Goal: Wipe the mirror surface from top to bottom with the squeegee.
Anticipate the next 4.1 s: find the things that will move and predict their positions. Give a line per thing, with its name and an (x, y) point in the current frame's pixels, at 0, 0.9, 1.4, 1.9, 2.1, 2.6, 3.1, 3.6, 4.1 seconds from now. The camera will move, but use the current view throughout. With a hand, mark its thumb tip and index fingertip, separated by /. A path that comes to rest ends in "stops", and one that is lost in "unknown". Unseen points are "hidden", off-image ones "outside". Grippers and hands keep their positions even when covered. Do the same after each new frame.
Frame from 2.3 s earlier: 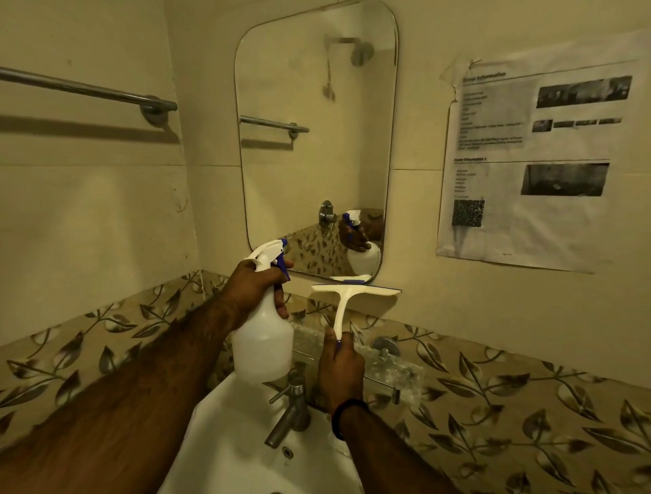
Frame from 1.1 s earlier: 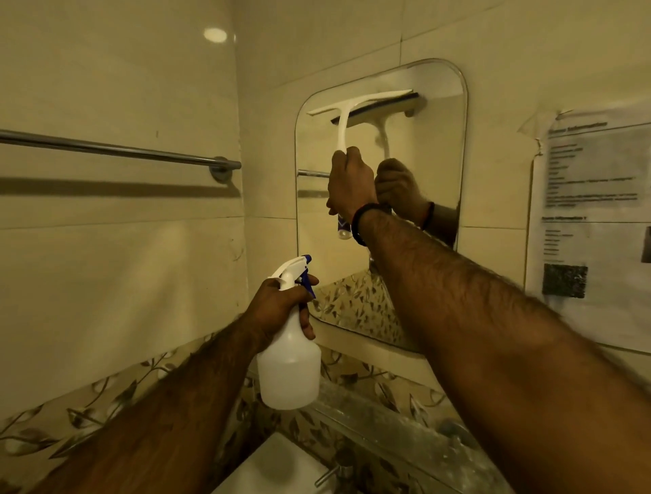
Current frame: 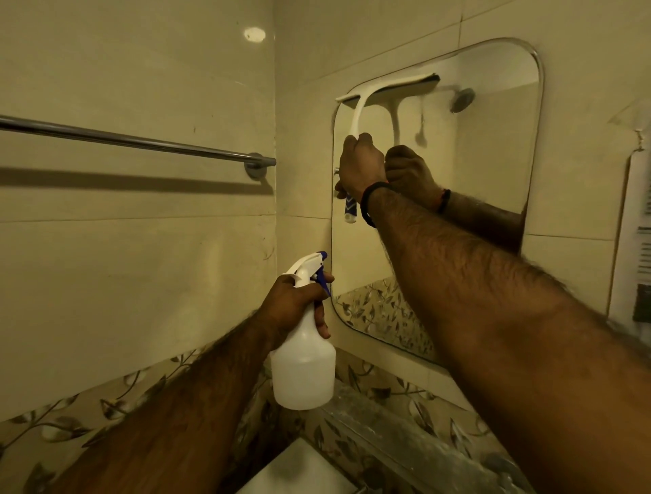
white spray bottle with blue trigger: (304, 341) (302, 355) (306, 368) (316, 379) (325, 388) (342, 406) (360, 419) (377, 430) (391, 440)
white squeegee with blue grip: (357, 114) (337, 228) (346, 288) (358, 325) (363, 332) (381, 354) (402, 370) (419, 381) (435, 392)
left hand: (323, 293)/(331, 281) (322, 304)/(331, 293) (326, 316)/(336, 304) (338, 328)/(347, 314) (346, 335)/(357, 321) (365, 349)/(375, 336) (385, 361)/(394, 345) (403, 369)/(412, 355) (418, 377)/(427, 361)
right hand: (354, 143)/(349, 152) (338, 256)/(341, 263) (349, 313)/(351, 320) (367, 353)/(369, 364) (370, 361)/(375, 369) (397, 385)/(401, 392) (420, 402)/(423, 407) (439, 419)/(442, 423) (457, 430)/(461, 437)

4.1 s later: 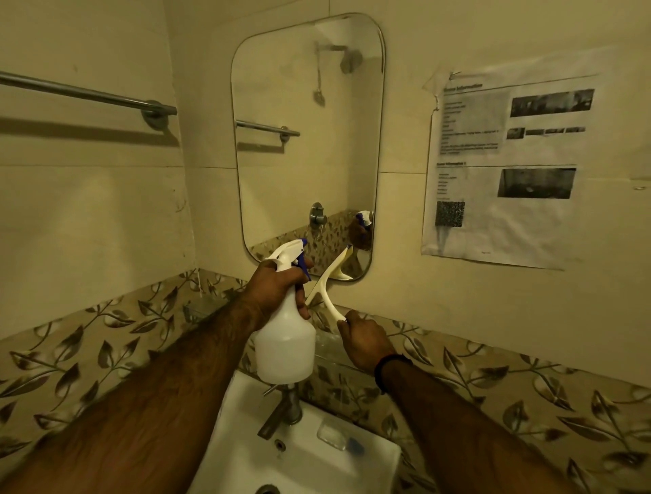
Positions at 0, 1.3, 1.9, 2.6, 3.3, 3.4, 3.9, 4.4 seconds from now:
white spray bottle with blue trigger: (286, 322) (303, 331) (294, 322) (280, 312) (275, 299) (276, 298) (277, 306) (272, 317)
white squeegee with blue grip: (325, 296) (352, 311) (352, 273) (325, 79) (323, 87) (326, 97) (333, 156) (328, 215)
left hand: (304, 277)/(312, 267) (323, 284)/(331, 272) (314, 277)/(322, 265) (300, 266)/(307, 254) (292, 256)/(299, 247) (295, 256)/(301, 247) (295, 264)/(302, 254) (292, 272)/(300, 261)
right hand: (339, 318)/(344, 324) (368, 334)/(373, 341) (367, 302)/(370, 307) (326, 107)/(328, 120) (329, 116)/(331, 123) (329, 124)/(331, 131) (332, 185)/(333, 189) (324, 239)/(323, 242)

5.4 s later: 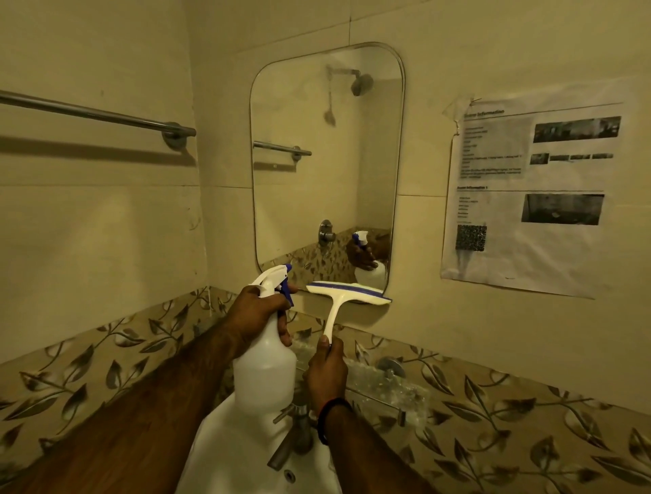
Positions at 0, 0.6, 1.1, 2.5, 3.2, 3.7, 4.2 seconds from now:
white spray bottle with blue trigger: (265, 350) (249, 342) (225, 289) (248, 272) (238, 284) (228, 293) (224, 297)
white squeegee with blue grip: (334, 313) (316, 301) (326, 139) (312, 130) (292, 221) (287, 269) (284, 296)
left hand: (287, 302)/(296, 291) (270, 295)/(280, 283) (242, 248)/(250, 237) (262, 234)/(270, 223) (252, 243)/(260, 234) (244, 252)/(253, 242) (241, 254)/(248, 244)
right hand: (324, 335)/(318, 339) (308, 328)/(301, 332) (318, 164)/(314, 172) (308, 159)/(308, 165) (285, 246)/(283, 250) (278, 293)/(276, 297) (275, 320)/(274, 321)

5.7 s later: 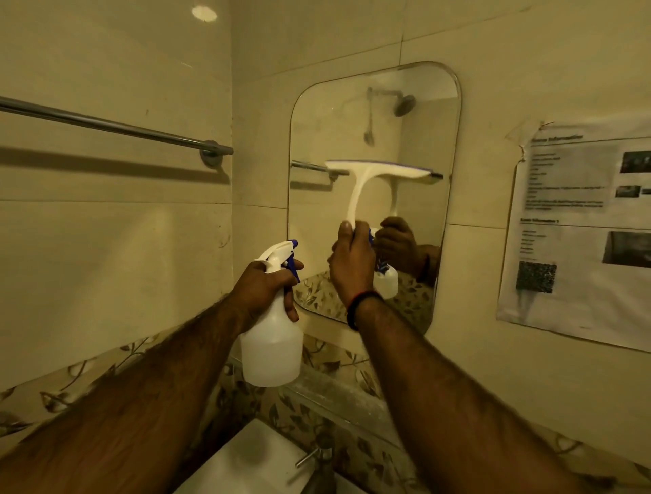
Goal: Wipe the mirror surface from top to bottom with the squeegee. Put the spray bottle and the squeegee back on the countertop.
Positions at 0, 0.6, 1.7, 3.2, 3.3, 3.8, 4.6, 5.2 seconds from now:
white spray bottle with blue trigger: (273, 325) (279, 330) (280, 344) (286, 368) (285, 370) (275, 388) (324, 410) outside
white squeegee with blue grip: (356, 193) (371, 181) (350, 311) (348, 373) (347, 374) (339, 377) (424, 389) outside
left hand: (292, 280)/(302, 265) (302, 286)/(312, 268) (301, 299)/(311, 288) (308, 324)/(316, 311) (308, 326)/(316, 314) (298, 342)/(305, 332) (348, 360)/(356, 348) (619, 455)/(622, 434)
right hand: (346, 222)/(342, 229) (362, 207)/(360, 212) (339, 337)/(332, 344) (335, 396)/(328, 398) (334, 397)/(328, 399) (323, 403)/(326, 410) (403, 423)/(406, 430) outside

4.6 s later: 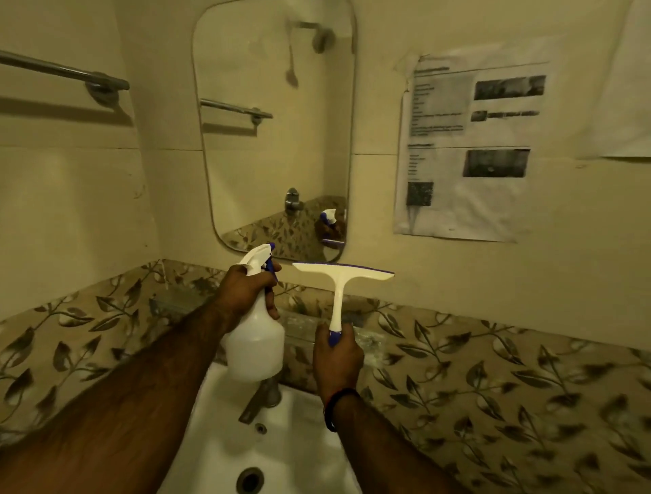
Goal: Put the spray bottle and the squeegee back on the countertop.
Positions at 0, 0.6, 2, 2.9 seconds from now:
white spray bottle with blue trigger: (255, 323) (429, 346) outside outside
white squeegee with blue grip: (339, 295) (525, 324) outside outside
left hand: (272, 280)/(279, 270) (458, 306)/(463, 295) (498, 491)/(469, 454) outside
right hand: (322, 322)/(326, 328) (502, 349)/(505, 353) outside outside

